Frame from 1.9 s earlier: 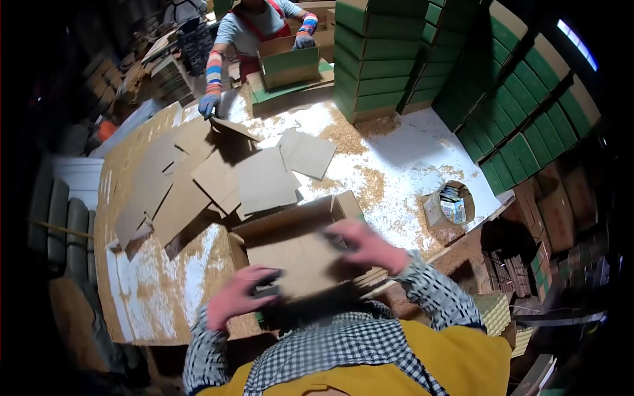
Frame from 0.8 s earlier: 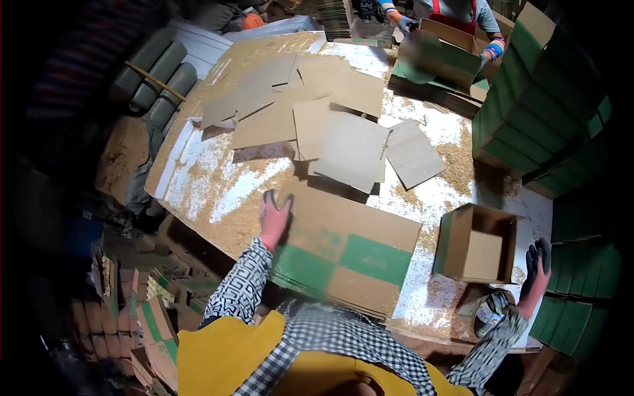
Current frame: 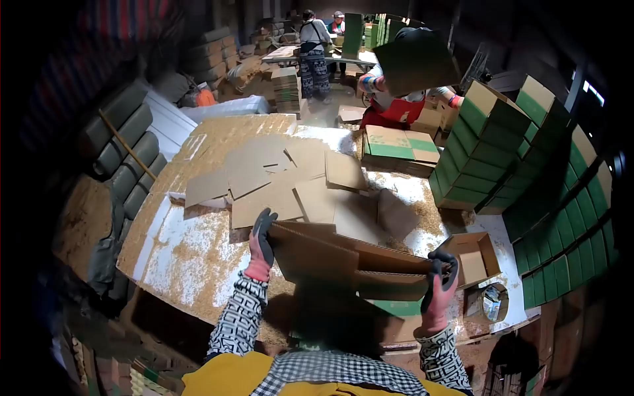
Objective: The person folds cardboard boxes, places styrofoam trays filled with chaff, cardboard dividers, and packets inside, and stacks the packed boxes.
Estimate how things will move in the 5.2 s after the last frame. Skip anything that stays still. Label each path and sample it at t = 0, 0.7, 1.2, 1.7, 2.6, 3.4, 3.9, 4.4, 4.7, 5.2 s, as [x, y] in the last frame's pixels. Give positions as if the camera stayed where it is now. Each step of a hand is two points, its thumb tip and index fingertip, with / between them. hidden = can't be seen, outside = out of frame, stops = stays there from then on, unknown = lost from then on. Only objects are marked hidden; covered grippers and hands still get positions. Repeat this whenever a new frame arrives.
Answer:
green and brown cardboard box: [349, 263] [371, 302] [376, 297] [374, 297] [372, 298] [379, 316] [359, 298] [379, 299] stops
styrofoam tray of chaff: hidden hidden [127, 249] [131, 248] [265, 275] [388, 258] [367, 296] [358, 306] stops
cardboard divider sheet: [357, 216] [357, 216] [357, 216] [357, 216] [357, 216] [357, 216] [357, 216] [357, 216] [351, 224] [318, 192]
small colorful packet: hidden hidden hidden hidden hidden hidden hidden hidden [490, 300] [502, 288]
left hand: [272, 224]/[279, 216] [319, 311]/[326, 299] [295, 285]/[290, 269] [140, 269]/[129, 262] [235, 278]/[233, 276] [331, 265]/[334, 256] [326, 248]/[314, 240] [337, 233]/[317, 217] [336, 247]/[322, 226] [294, 212]/[288, 203]
right hand: [438, 265]/[445, 251] [427, 306]/[423, 291] [411, 279]/[422, 252] [409, 273]/[424, 250] [401, 277]/[421, 254] [447, 266]/[438, 254] [410, 296]/[415, 284] [477, 294]/[489, 282] [487, 304]/[494, 293] [500, 301]/[502, 293]

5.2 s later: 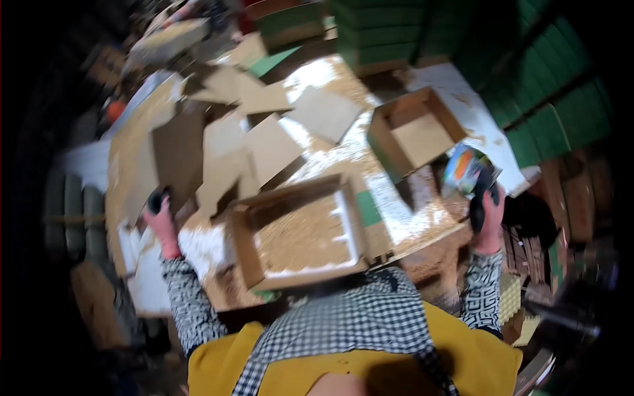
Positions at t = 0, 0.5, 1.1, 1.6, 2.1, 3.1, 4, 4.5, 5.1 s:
green and brown cardboard box: [299, 233] [299, 233] [301, 234] [429, 124] [423, 117] [416, 117] stops
green and brown cardboard box: [369, 213] [369, 213] [369, 213] [369, 213] [369, 213] [290, 246] [303, 263] [294, 233] [326, 220]
cardboard divider sheet: [178, 158] [296, 231] [292, 237] [417, 117] [417, 130] [424, 121] stops
left hand: [168, 195]/[161, 190] [292, 271]/[294, 265] [286, 266]/[279, 238] [343, 183]/[342, 164] [391, 180]/[391, 155] [207, 234]/[205, 228] [267, 274]/[233, 256] [238, 266]/[218, 249] [132, 266]/[121, 271]
right hand: [470, 192]/[470, 176] [332, 252]/[329, 228] [332, 243]/[330, 215] [475, 127]/[473, 112] [458, 110]/[451, 113] [343, 185]/[356, 179] [365, 279]/[334, 244] [340, 198]/[334, 179] [324, 187]/[315, 154]

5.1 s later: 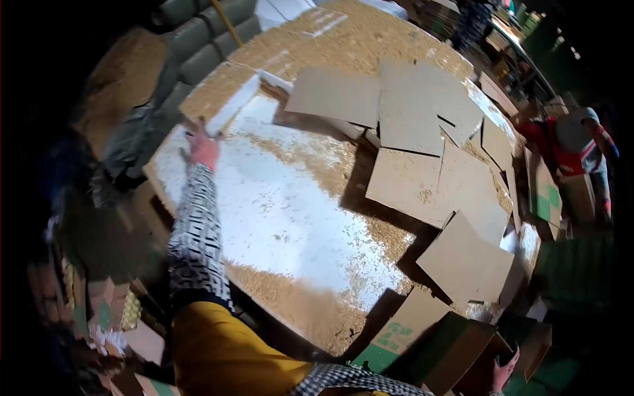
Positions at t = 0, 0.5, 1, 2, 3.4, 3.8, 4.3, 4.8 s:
green and brown cardboard box: [461, 358] [453, 362] [460, 352] [472, 358] [464, 362] [464, 362] [464, 362] [470, 373]
styrofoam tray of chaff: [218, 96] [260, 192] [359, 288] [497, 391] [448, 348] hidden hidden hidden
cardboard divider sheet: [490, 272] [490, 272] [490, 272] [490, 272] [550, 331] [501, 334] [471, 371] [459, 365]
small colorful packet: hidden hidden hidden hidden outside [487, 379] hidden hidden
left hand: [222, 137]/[198, 120] [234, 235]/[223, 219] [336, 312]/[332, 291] [486, 361]/[493, 351] [476, 348]/[489, 328] [461, 359]/[466, 342] [468, 372]/[477, 362] [440, 369]/[445, 360]
right hand: [497, 359]/[518, 344] [496, 359]/[518, 346] [494, 360]/[519, 348] outside outside [485, 385]/[494, 372] [475, 388]/[489, 373] [498, 395]/[509, 384]

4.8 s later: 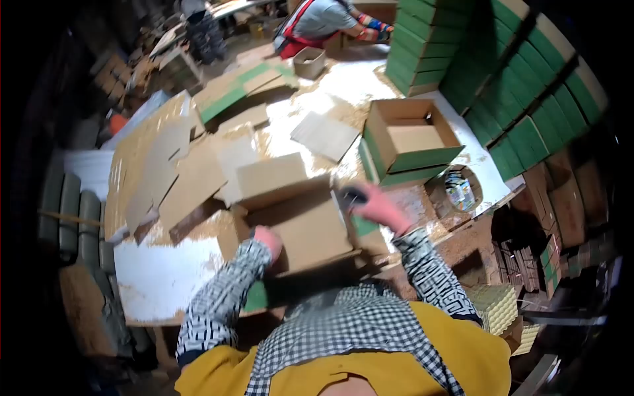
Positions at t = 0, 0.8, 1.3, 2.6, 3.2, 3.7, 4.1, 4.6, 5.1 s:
green and brown cardboard box: [295, 233] [309, 206] [473, 100] [409, 123] stops
green and brown cardboard box: [365, 226] [365, 226] [365, 226] [328, 244] [299, 237] [306, 225] [324, 247] [321, 238] [320, 236]
cardboard divider sheet: [302, 236] [321, 216] [466, 105] [418, 128] stops
left hand: [272, 256]/[270, 247] [268, 216]/[267, 209] [393, 186]/[398, 157] [299, 210]/[292, 199] [226, 232]/[225, 221] [219, 238]/[226, 223] [295, 269]/[278, 247] [273, 250]/[260, 247] [219, 184]/[219, 188]
right hand: [347, 211]/[343, 192] [356, 202]/[365, 172] [502, 130]/[495, 126] [348, 224]/[368, 213] [380, 198]/[396, 185] [374, 190]/[380, 167] [389, 262]/[365, 234] [358, 186]/[352, 182] [337, 204]/[341, 171]

